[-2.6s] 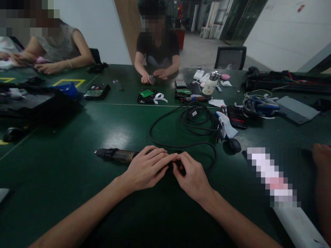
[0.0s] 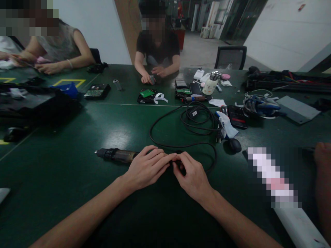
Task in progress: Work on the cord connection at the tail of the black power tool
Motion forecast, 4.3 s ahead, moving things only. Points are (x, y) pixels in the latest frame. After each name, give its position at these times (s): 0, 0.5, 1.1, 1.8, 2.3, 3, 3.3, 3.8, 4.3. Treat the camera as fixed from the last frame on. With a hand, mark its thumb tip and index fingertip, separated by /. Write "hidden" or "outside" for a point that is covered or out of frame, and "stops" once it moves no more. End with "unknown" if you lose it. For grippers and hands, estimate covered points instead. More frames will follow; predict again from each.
black electric screwdriver: (132, 158) (133, 158) (106, 152) (40, 147) (92, 149) (127, 150) (132, 156) stops
black power cord: (182, 147) (183, 146) (167, 144) (130, 134) (163, 137) (178, 145) (180, 146) stops
left hand: (167, 164)/(176, 153) (167, 164)/(170, 158) (138, 157)/(145, 153) (88, 139)/(86, 133) (132, 155)/(134, 151) (152, 161)/(158, 153) (163, 164)/(167, 157) (164, 165)/(169, 158) (168, 167)/(170, 161)
right hand: (176, 164)/(173, 162) (175, 163)/(172, 162) (180, 162)/(175, 156) (181, 162)/(175, 157) (171, 173)/(165, 168) (170, 170)/(167, 169) (174, 163)/(171, 160) (175, 164)/(174, 163) (177, 166)/(174, 164)

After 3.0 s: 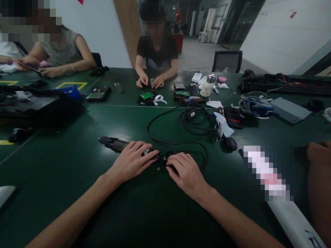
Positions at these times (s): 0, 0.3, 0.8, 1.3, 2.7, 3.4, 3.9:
black electric screwdriver: (129, 148) (133, 154) stops
left hand: (152, 159)/(159, 151) (163, 162)/(166, 155) (164, 162)/(168, 155) (167, 164)/(169, 159) stops
right hand: (169, 167)/(167, 165) (174, 160)/(170, 157) (175, 161)/(173, 160) stops

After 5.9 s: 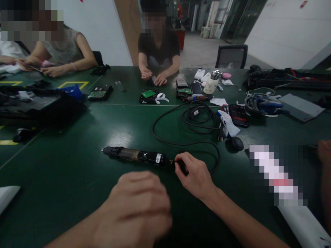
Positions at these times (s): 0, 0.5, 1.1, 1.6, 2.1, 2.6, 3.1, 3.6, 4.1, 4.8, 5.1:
left hand: (162, 192)/(173, 187) (171, 163)/(173, 159) (171, 165)/(173, 159) (170, 165)/(175, 159) (170, 164)/(173, 158) stops

